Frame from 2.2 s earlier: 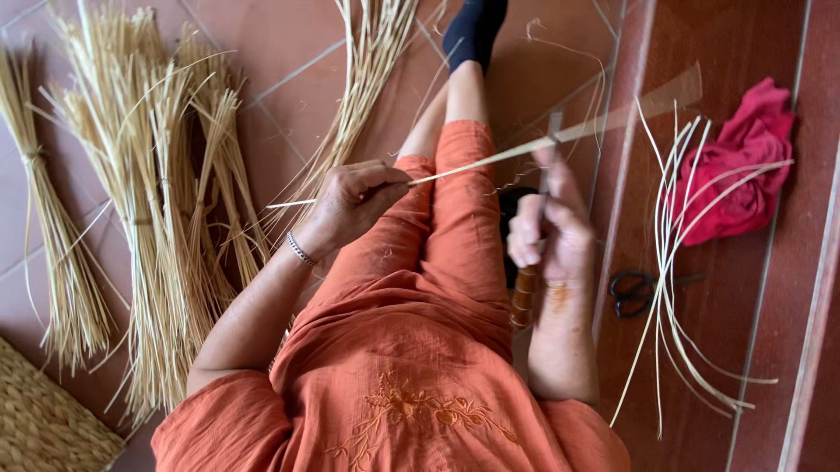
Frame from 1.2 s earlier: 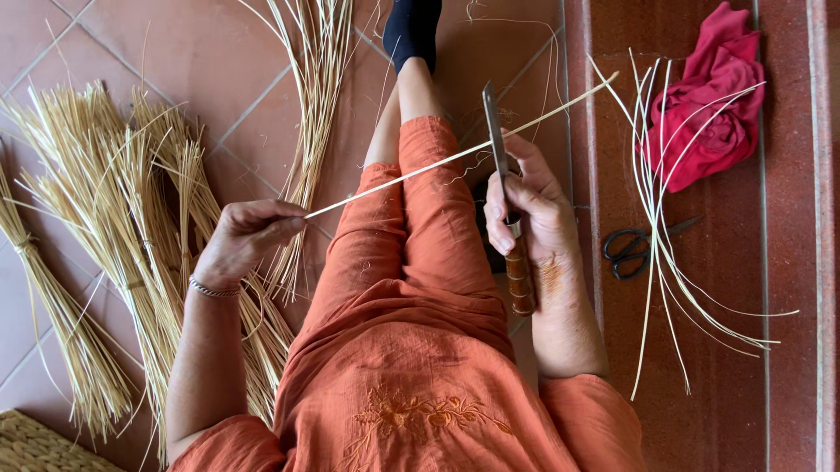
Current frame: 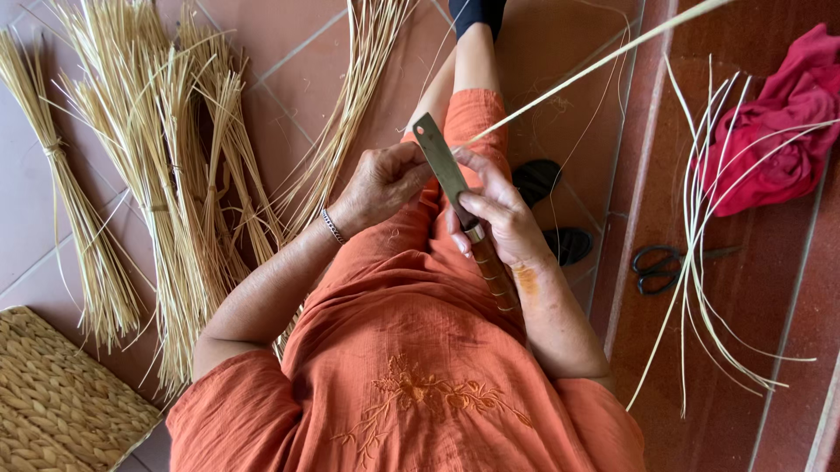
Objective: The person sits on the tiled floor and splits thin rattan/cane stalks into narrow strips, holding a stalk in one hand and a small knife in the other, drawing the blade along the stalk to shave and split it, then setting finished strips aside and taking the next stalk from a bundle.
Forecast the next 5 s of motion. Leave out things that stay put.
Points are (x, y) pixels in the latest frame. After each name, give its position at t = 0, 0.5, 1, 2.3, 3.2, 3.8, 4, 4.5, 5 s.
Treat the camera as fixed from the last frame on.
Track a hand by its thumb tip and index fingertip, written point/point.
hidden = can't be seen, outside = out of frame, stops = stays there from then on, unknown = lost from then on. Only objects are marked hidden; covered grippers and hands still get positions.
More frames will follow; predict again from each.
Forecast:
knife with wooden handle: (467, 220) (526, 202) (619, 207) (721, 296) (625, 187) (482, 165) (487, 176) (451, 200) (508, 203)
thin pale rattan strip: (564, 85) (413, 174) (441, 174) (685, 277) hidden hidden hidden hidden hidden
thin pale rattan strip: hidden hidden hidden hidden hidden hidden (348, 50) (482, 69) (513, 121)
left hand: (431, 170)/(432, 168) (398, 181)/(399, 180) (313, 173)/(314, 168) (460, 164)/(464, 164) (323, 102)/(322, 99) (325, 111)/(333, 108) (331, 97)/(330, 94) (395, 156)/(399, 152) (368, 197)/(375, 194)
right hand: (465, 195)/(454, 154) (532, 175)/(517, 145) (642, 187)/(643, 160) (714, 278)/(738, 281) (646, 142)/(638, 134) (473, 127)/(466, 122) (476, 134)/(468, 126) (439, 170)/(429, 128) (506, 166)/(501, 118)

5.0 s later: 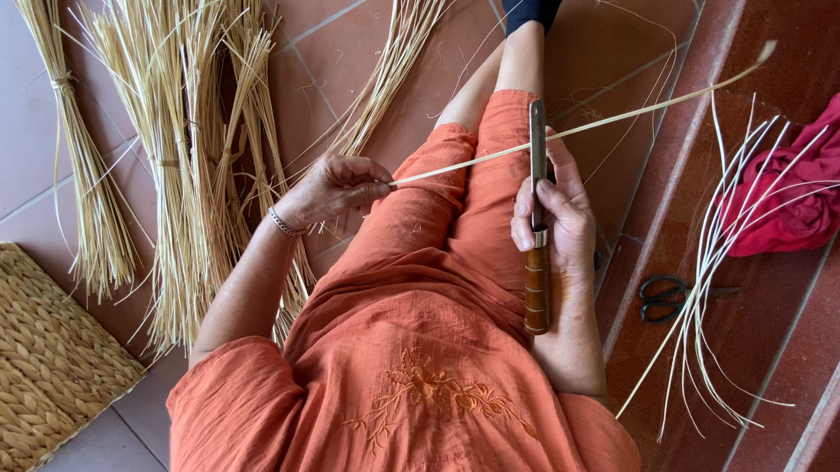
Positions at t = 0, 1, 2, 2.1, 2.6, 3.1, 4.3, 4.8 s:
knife with wooden handle: (538, 223) (494, 249) (487, 247) (477, 247) (524, 247) (567, 248) (664, 253) (489, 244)
thin pale rattan strip: (558, 135) (560, 150) (553, 159) (530, 161) (578, 164) (543, 169) (338, 101) (474, 142)
left hand: (386, 190)/(393, 187) (371, 203)/(380, 198) (409, 194)/(413, 157) (429, 186)/(431, 174) (375, 186)/(378, 183) (313, 185)/(318, 179) (252, 143)/(259, 131) (417, 152)/(419, 147)
right hand: (544, 184)/(546, 130) (494, 212)/(484, 174) (491, 211)/(490, 169) (482, 214)/(477, 172) (534, 214)/(531, 172) (581, 217)/(582, 169) (708, 216)/(718, 170) (490, 209)/(480, 153)

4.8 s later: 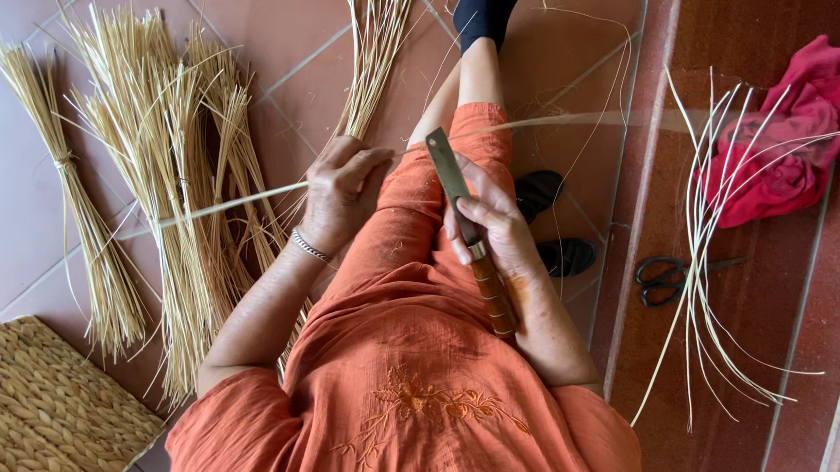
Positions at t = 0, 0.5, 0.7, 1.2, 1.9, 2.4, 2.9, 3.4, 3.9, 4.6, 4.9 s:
knife with wooden handle: (470, 236) (457, 240) (456, 242) (474, 236) (473, 223) (455, 229) (490, 213) (530, 202) (565, 198) (514, 214) (450, 227)
thin pale rattan strip: (440, 140) (500, 154) (503, 159) (505, 156) (501, 149) (484, 158) (447, 178) (382, 200) (332, 207) (100, 118) (329, 133)
left hand: (387, 158)/(388, 153) (411, 188)/(412, 183) (412, 191)/(409, 189) (390, 201)/(390, 198) (374, 211)/(375, 210) (396, 213)/(397, 209) (352, 224)/(356, 224) (293, 236)/(300, 230) (258, 231)/(264, 223) (108, 105)/(106, 115) (305, 142)/(304, 144)
right hand: (463, 200)/(448, 150) (447, 203)/(436, 176) (443, 206)/(433, 183) (465, 200)/(453, 179) (466, 188)/(467, 170) (445, 198)/(447, 185) (485, 177)/(488, 164) (529, 159)/(529, 149) (571, 155)/(572, 143) (515, 176)/(506, 130) (446, 196)/(429, 142)

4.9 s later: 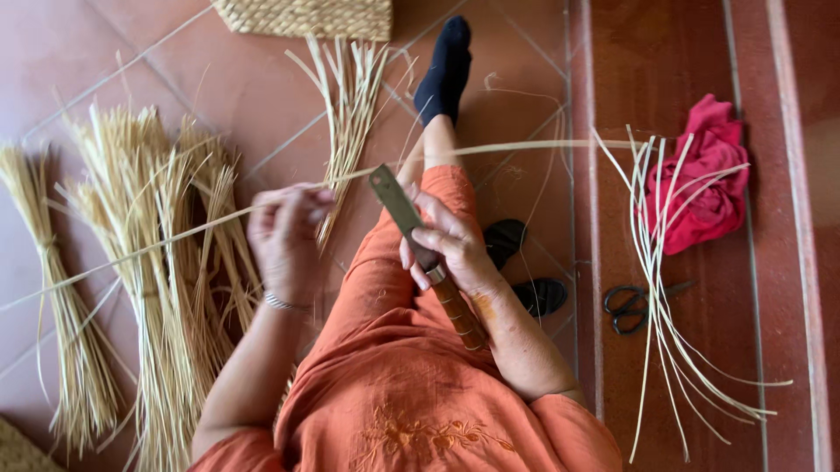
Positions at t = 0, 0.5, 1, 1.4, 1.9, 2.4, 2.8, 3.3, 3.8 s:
knife with wooden handle: (427, 260) (457, 250) (460, 269) (437, 290) (445, 289) (448, 283) (453, 279) (468, 270) (486, 262)
thin pale rattan strip: (315, 187) (455, 185) (428, 227) (457, 228) (433, 245) (419, 255) (395, 273) (363, 290) (331, 304)
left hand: (295, 196)/(293, 198) (394, 241)/(401, 245) (400, 255)/(398, 247) (408, 261)/(411, 251) (394, 274)/(393, 271) (377, 288)/(376, 283) (366, 298)/(369, 295) (340, 310)/(344, 306) (318, 317)/(324, 314)
right hand: (420, 231)/(402, 189) (448, 220)/(439, 190) (453, 238)/(446, 208) (424, 265)/(417, 249) (432, 261)/(430, 252) (435, 256)/(435, 248) (443, 250)/(442, 245) (459, 240)/(459, 236) (479, 233)/(479, 227)

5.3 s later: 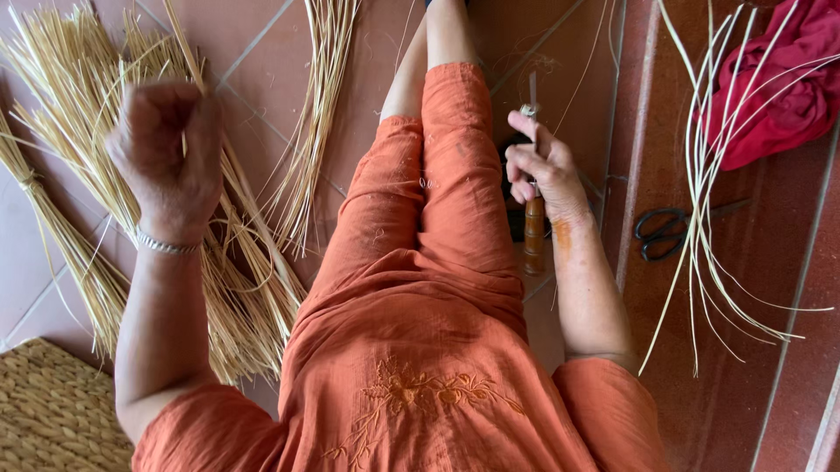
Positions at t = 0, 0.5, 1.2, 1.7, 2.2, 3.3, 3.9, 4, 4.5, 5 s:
knife with wooden handle: (533, 177) (549, 139) (758, 273) (734, 318) (698, 251) (468, 160) (423, 192) (407, 189) (396, 210) (443, 229)
thin pale rattan strip: (184, 46) (469, 65) (752, 190) hidden hidden hidden hidden hidden hidden hidden
thin pale rattan strip: hidden hidden hidden hidden hidden (260, 56) (255, 112) (268, 102) (352, 135) (455, 141)
left hand: (201, 87)/(198, 100) (315, 18)/outside (336, 134)/(337, 127) (346, 134)/(348, 130) (311, 108)/(314, 107) (248, 79)/(248, 80) (245, 174)/(253, 170) (257, 199)/(264, 193) (304, 236)/(311, 227) (310, 240)/(322, 232)
right hand: (511, 140)/(513, 109) (518, 116)/(518, 108) (734, 253)/(731, 248) (720, 308)/(713, 321) (731, 184)/(699, 190) (472, 124)/(452, 109) (415, 162)/(383, 120) (401, 159)/(358, 115) (389, 192)/(359, 122) (439, 203)/(422, 143)

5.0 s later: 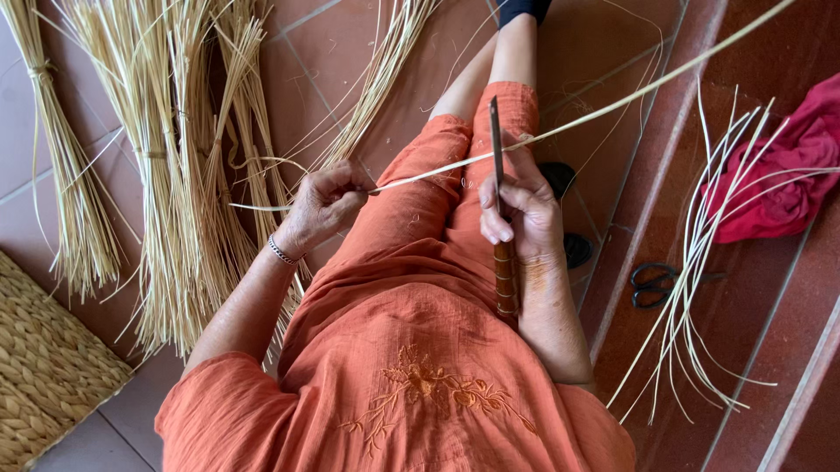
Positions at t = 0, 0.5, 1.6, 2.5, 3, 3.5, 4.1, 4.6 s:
knife with wooden handle: (501, 212) (504, 222) (489, 236) (543, 238) (485, 251) (561, 241) (507, 255) (585, 246)
thin pale rattan strip: (525, 142) (534, 155) (542, 123) (540, 149) (543, 163) (486, 183) (499, 192) (439, 190)
left hand: (363, 195)/(376, 191) (457, 198)/(457, 185) (458, 181)/(468, 175) (449, 190)/(449, 187) (453, 202)/(451, 195) (394, 194)/(396, 187) (461, 202)/(458, 195) (413, 190)/(413, 185)
right hand: (509, 187)/(503, 132) (513, 207)/(493, 151) (493, 221)/(489, 153) (557, 215)/(549, 149) (486, 234)/(477, 185) (577, 220)/(581, 162) (510, 233)/(509, 193) (606, 227)/(615, 180)

